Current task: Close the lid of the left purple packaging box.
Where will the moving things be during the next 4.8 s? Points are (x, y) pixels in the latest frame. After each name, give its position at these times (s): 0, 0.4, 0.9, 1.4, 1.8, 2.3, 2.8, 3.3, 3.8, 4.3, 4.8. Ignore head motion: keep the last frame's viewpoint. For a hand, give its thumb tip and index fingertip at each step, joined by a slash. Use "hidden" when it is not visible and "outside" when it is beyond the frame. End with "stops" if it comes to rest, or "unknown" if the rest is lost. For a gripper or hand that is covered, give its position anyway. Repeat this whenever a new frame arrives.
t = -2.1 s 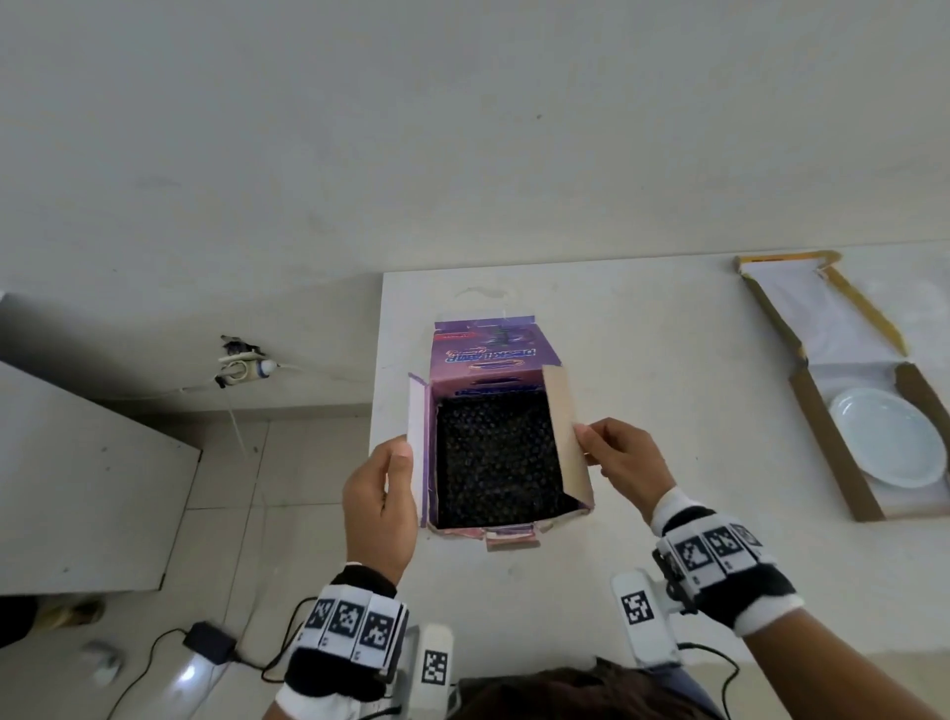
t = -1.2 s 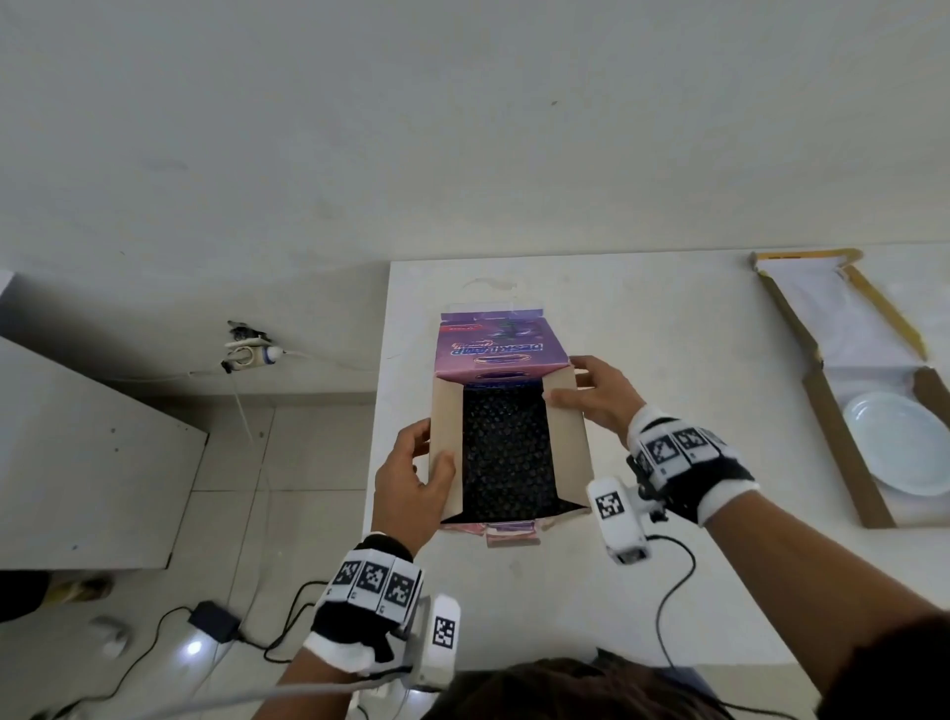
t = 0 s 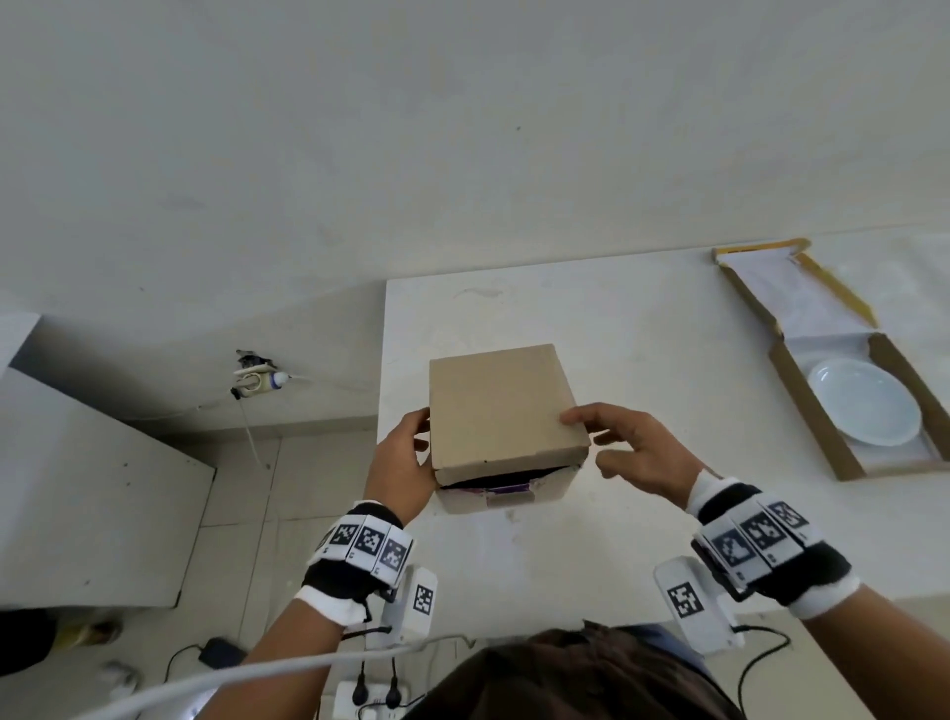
left hand: (444, 453)/(435, 409) (427, 454)/(438, 435) (444, 486)/(437, 443) (445, 487)/(449, 447) (449, 489)/(449, 451) (487, 499)/(482, 463) (491, 497)/(489, 468) (493, 499)/(492, 471) (493, 500)/(492, 476) (490, 495)/(481, 460) (491, 481)/(481, 458)
right hand: (595, 461)/(564, 422) (576, 460)/(568, 438) (580, 458)/(571, 446) (574, 465)/(565, 444) (556, 494)/(552, 475) (534, 496)/(523, 490) (541, 484)/(530, 481) (540, 486)/(532, 486) (538, 488)/(531, 484) (531, 487)/(538, 460) (527, 476)/(545, 464)

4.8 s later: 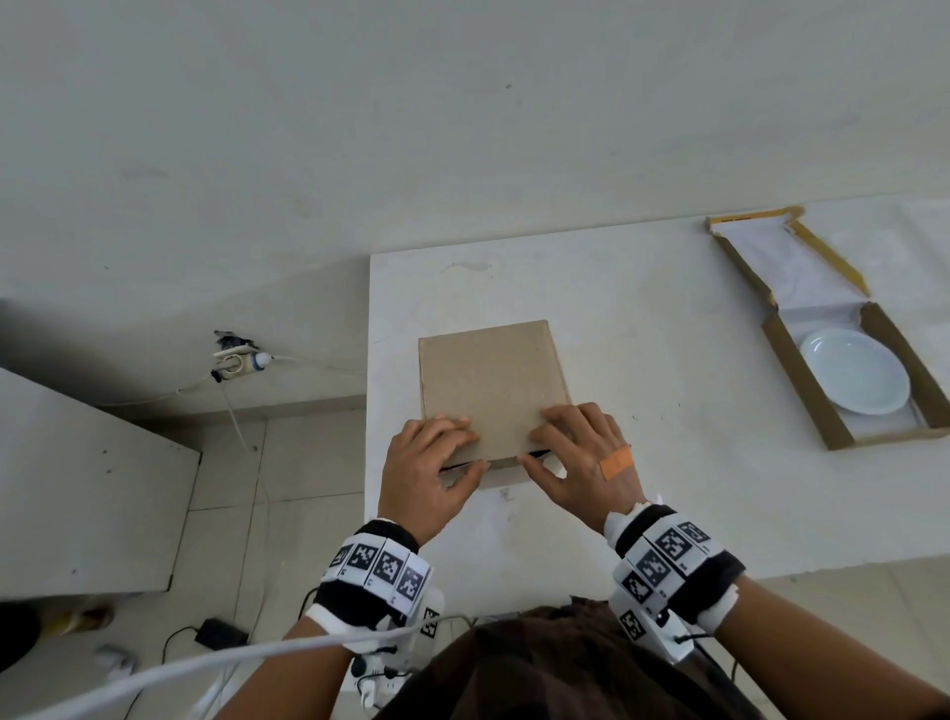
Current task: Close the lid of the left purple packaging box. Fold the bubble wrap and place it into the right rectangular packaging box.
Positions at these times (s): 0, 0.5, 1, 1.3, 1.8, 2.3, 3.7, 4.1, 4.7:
left hand: (486, 462)/(475, 440) (477, 463)/(446, 405) (476, 467)/(444, 412) (493, 456)/(451, 403) (889, 443)/(842, 411) outside outside outside outside
right hand: (523, 456)/(542, 444) (535, 461)/(552, 424) (543, 456)/(551, 424) (573, 460)/(573, 419) outside outside outside outside outside

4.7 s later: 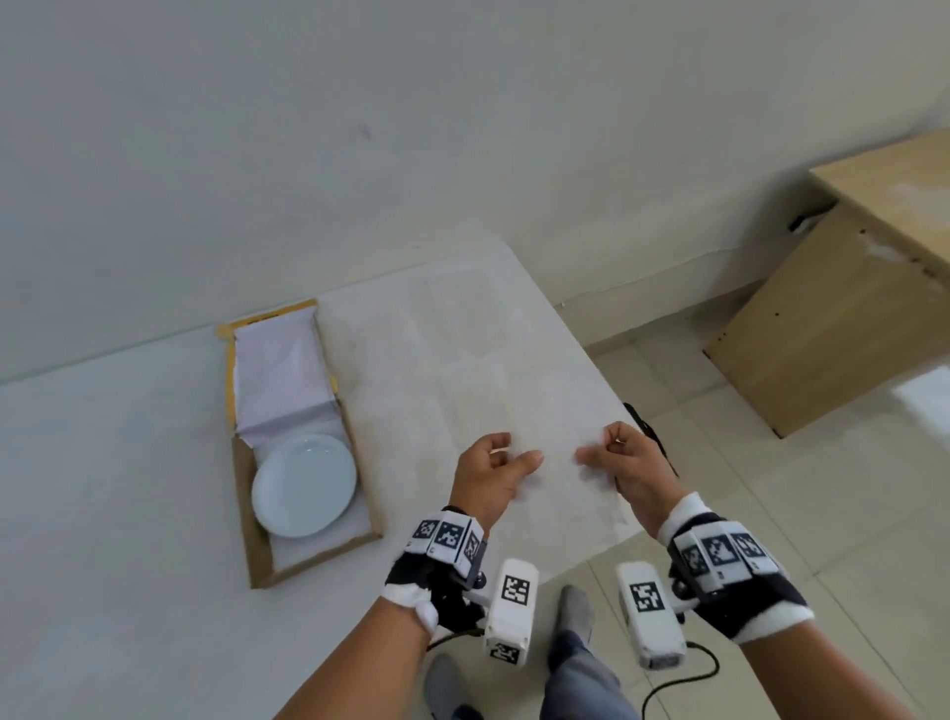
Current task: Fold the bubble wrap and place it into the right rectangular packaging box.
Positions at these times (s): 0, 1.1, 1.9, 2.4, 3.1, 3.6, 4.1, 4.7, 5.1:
clear bubble wrap sheet: (566, 453) (345, 536) (277, 527) (271, 535) (278, 551) (277, 555) (282, 559) (284, 560) (295, 554)
left hand: (537, 454)/(517, 442) (309, 534)/(301, 529) (241, 528)/(242, 525) (212, 500)/(232, 517) (260, 538)/(247, 529) (259, 545)/(256, 532) (266, 565)/(263, 553) (242, 571)/(250, 573) (269, 570)/(258, 574)
right hand: (573, 457)/(601, 449) (364, 487)/(344, 484) (254, 526)/(280, 519) (297, 518)/(269, 521) (288, 549)/(285, 543) (275, 556)/(275, 550) (297, 579)/(299, 575) (322, 614)/(313, 587) (316, 582)/(306, 558)

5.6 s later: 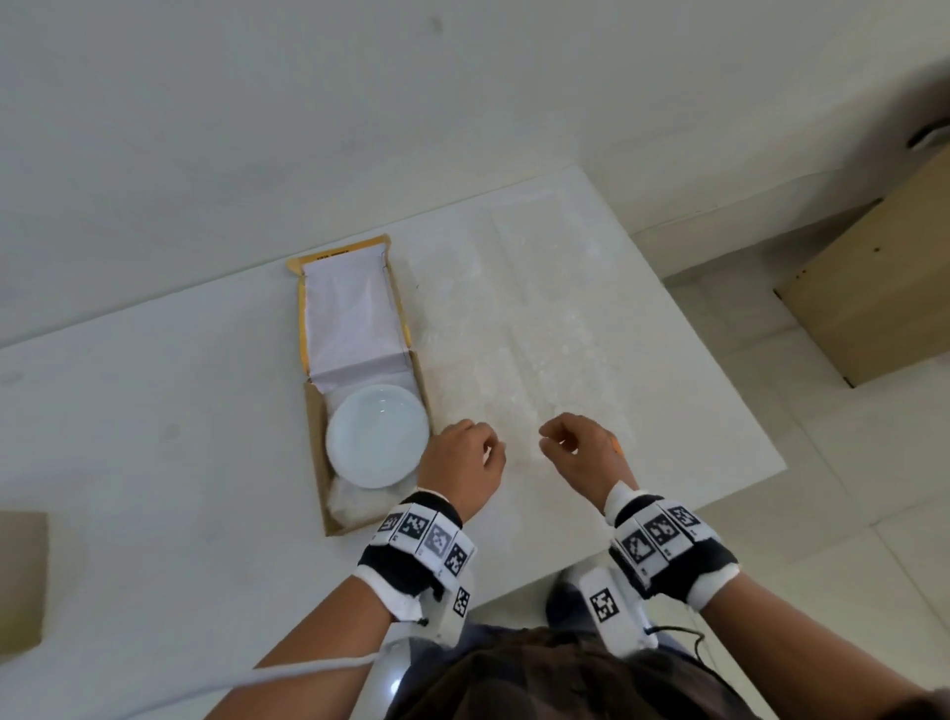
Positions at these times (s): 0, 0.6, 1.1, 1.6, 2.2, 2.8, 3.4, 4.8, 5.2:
clear bubble wrap sheet: (572, 379) (572, 379) (585, 373) (656, 381) (662, 463) (498, 580) (429, 557) (413, 485) (406, 488)
left hand: (504, 438)/(496, 444) (575, 402)/(557, 396) (571, 386)/(559, 387) (648, 382)/(625, 380) (632, 451)/(633, 454) (462, 565)/(459, 553) (402, 557)/(398, 548) (405, 483)/(374, 481) (393, 482)/(375, 482)
right hand: (546, 440)/(544, 436) (608, 369)/(616, 363) (591, 375)/(610, 366) (676, 372)/(675, 360) (673, 441)/(663, 431) (513, 521)/(488, 514) (448, 564)/(445, 539) (436, 474)/(426, 461) (443, 495)/(428, 483)

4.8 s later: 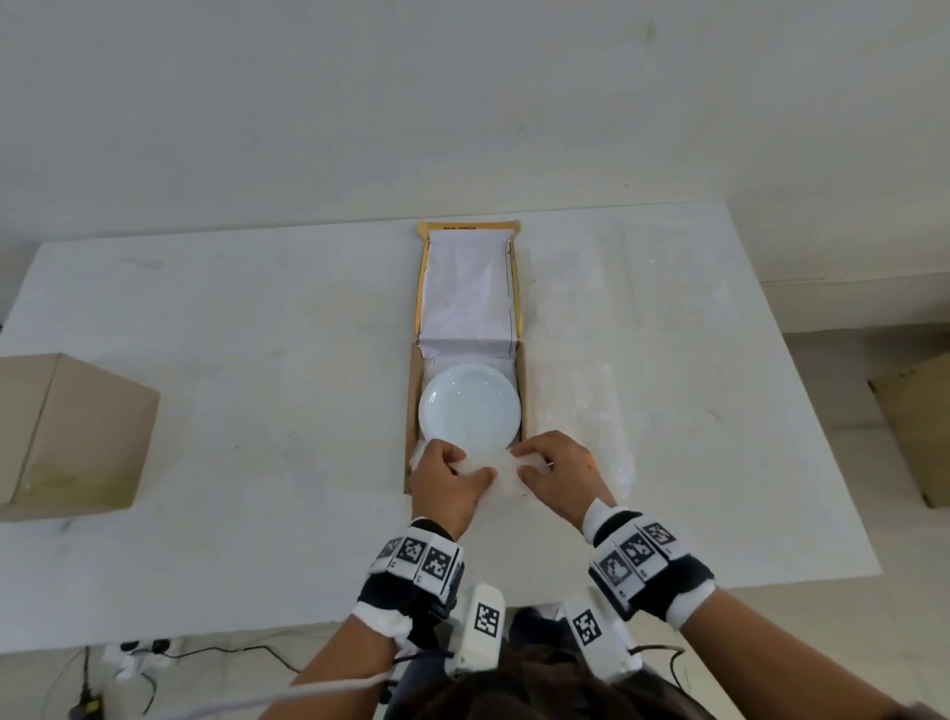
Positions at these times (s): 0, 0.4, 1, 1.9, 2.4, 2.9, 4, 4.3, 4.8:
clear bubble wrap sheet: (497, 471) (484, 470) (488, 466) (496, 472) (494, 471) (491, 473) (473, 476) stops
left hand: (493, 467)/(464, 455) (479, 461)/(462, 456) (487, 479)/(473, 475) (487, 485)/(484, 494) (474, 518)/(475, 514) (467, 534)/(481, 508) (410, 522)/(436, 488) (407, 529)/(434, 491) (450, 520)/(453, 473)
right hand: (523, 467)/(514, 451) (518, 488)/(508, 473) (523, 489)/(530, 486) (516, 491)/(525, 474) (519, 458)/(512, 452) (521, 450)/(521, 443) (491, 529)/(496, 505) (492, 517)/(522, 457) (503, 504)/(509, 473)

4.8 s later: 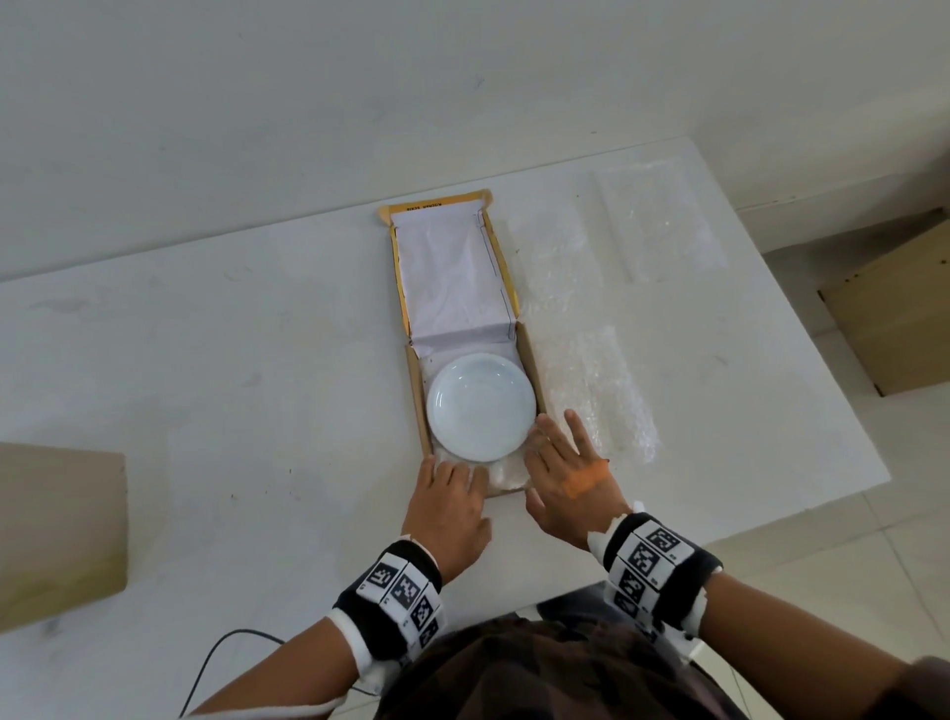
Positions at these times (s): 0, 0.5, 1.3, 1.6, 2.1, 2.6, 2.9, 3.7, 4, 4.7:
clear bubble wrap sheet: (598, 392) (598, 392) (592, 390) (641, 392) (692, 432) (695, 485) (641, 489) (514, 472) (522, 470) (495, 404)
left hand: (487, 524)/(478, 474) (578, 446)/(555, 457) (601, 452)/(593, 443) (626, 394)/(598, 407) (663, 424)/(659, 435) (619, 447)/(655, 478) (626, 482)/(609, 491) (482, 471)/(485, 458) (482, 471)/(501, 460) (471, 411)/(453, 394)
right hand: (538, 495)/(536, 462) (624, 431)/(618, 414) (622, 391)/(628, 393) (680, 390)/(673, 373) (731, 420)/(714, 398) (728, 464)/(736, 469) (679, 443)/(654, 433) (542, 465)/(548, 457) (563, 455)/(557, 458) (532, 409)/(522, 396)

